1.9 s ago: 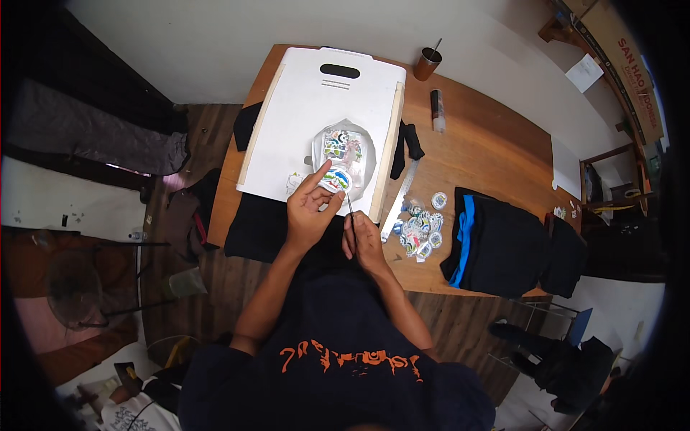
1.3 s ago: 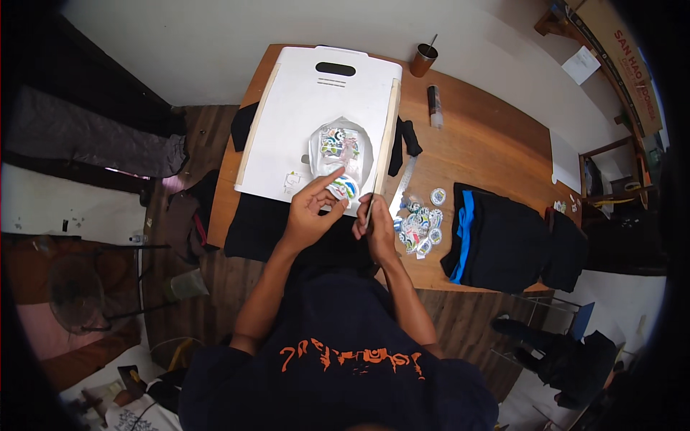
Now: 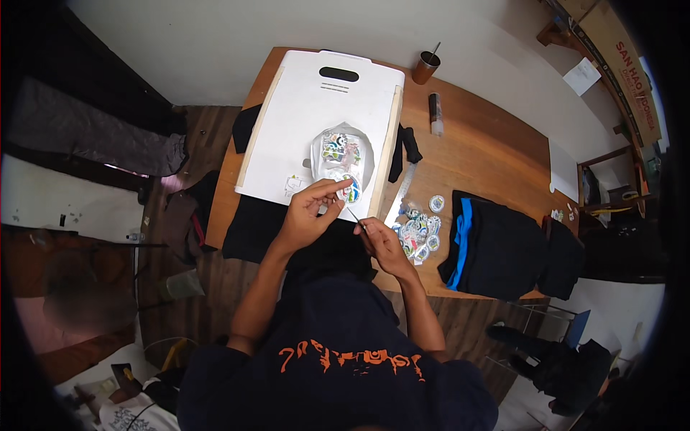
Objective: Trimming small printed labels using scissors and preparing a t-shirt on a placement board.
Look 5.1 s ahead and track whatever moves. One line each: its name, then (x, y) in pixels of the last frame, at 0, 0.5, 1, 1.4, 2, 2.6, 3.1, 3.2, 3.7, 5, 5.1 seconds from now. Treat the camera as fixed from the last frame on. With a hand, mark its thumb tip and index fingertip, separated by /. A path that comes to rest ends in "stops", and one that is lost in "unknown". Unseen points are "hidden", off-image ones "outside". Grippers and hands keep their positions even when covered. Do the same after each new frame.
small black scissors: (360, 223) (360, 223) (360, 223) (360, 218) (361, 192) (358, 191) (363, 202) (365, 201) (364, 200) (372, 205) (367, 211)
round printed label with blue and green logo: (349, 191) (349, 191) (349, 192) (349, 188) (352, 161) (348, 156) (342, 155) (340, 156) (342, 162) (354, 179) (353, 178)
left hand: (340, 200)/(350, 176) (340, 202)/(351, 179) (339, 202)/(349, 179) (340, 198)/(351, 175) (342, 170)/(353, 147) (338, 166)/(348, 143) (338, 167)/(340, 142) (338, 169)/(340, 143) (334, 172)/(340, 148) (340, 184)/(351, 166) (338, 183)/(349, 165)
right hand: (366, 222)/(351, 230) (366, 221)/(352, 231) (365, 221)/(352, 231) (366, 216)/(354, 226) (367, 191)/(356, 202) (362, 189)/(352, 200) (365, 194)/(352, 201) (368, 191)/(353, 199) (368, 194)/(352, 205) (379, 197)/(355, 208) (375, 205)/(354, 215)

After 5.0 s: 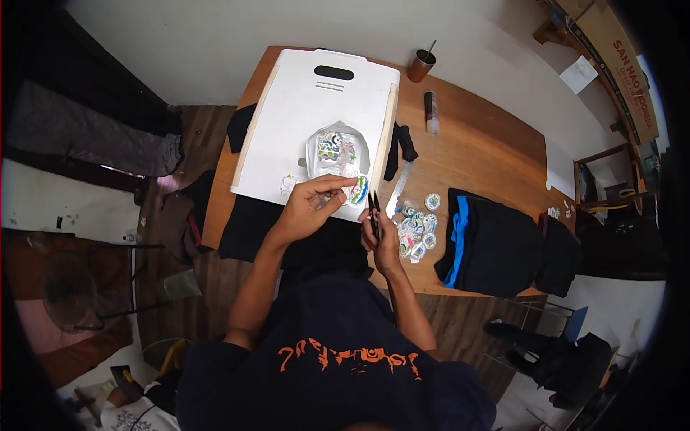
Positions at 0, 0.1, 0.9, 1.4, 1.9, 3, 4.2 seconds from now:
small black scissors: (374, 213) (370, 220) (361, 222) (360, 221) (360, 221) (359, 218) (356, 200)
round printed label with blue and green logo: (357, 190) (356, 189) (359, 191) (360, 193) (360, 193) (357, 187) (349, 164)
right hand: (381, 206)/(357, 217) (377, 214)/(357, 223) (366, 222)/(354, 236) (363, 221)/(354, 235) (362, 222)/(354, 234) (362, 216)/(353, 231) (359, 198)/(349, 213)

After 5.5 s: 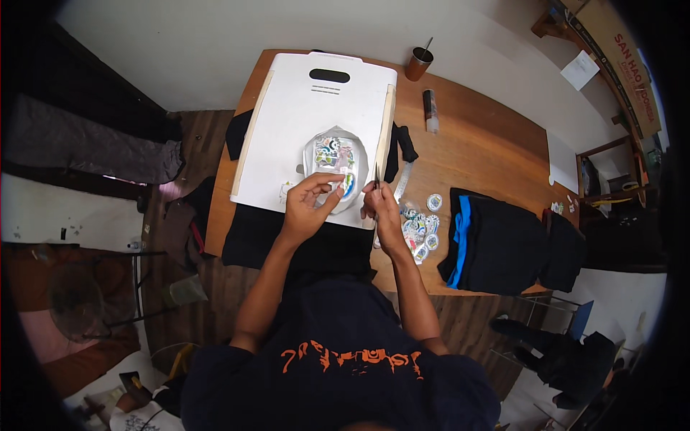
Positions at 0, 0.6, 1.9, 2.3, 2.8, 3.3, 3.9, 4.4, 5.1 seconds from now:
small black scissors: (376, 183) (366, 197) (359, 208) (355, 209) stops
round printed label with blue and green logo: (346, 185) (343, 195) (330, 181) (333, 182) (328, 178) (329, 179) (328, 178) (327, 178) hidden
left hand: (338, 190)/(338, 171) (334, 188)/(329, 159) stops
right hand: (371, 188)/(360, 187) (343, 199)/(347, 201) (360, 202)/(341, 207) (361, 208)/(338, 217) (362, 213)/(342, 225) (360, 212)/(341, 225) stops

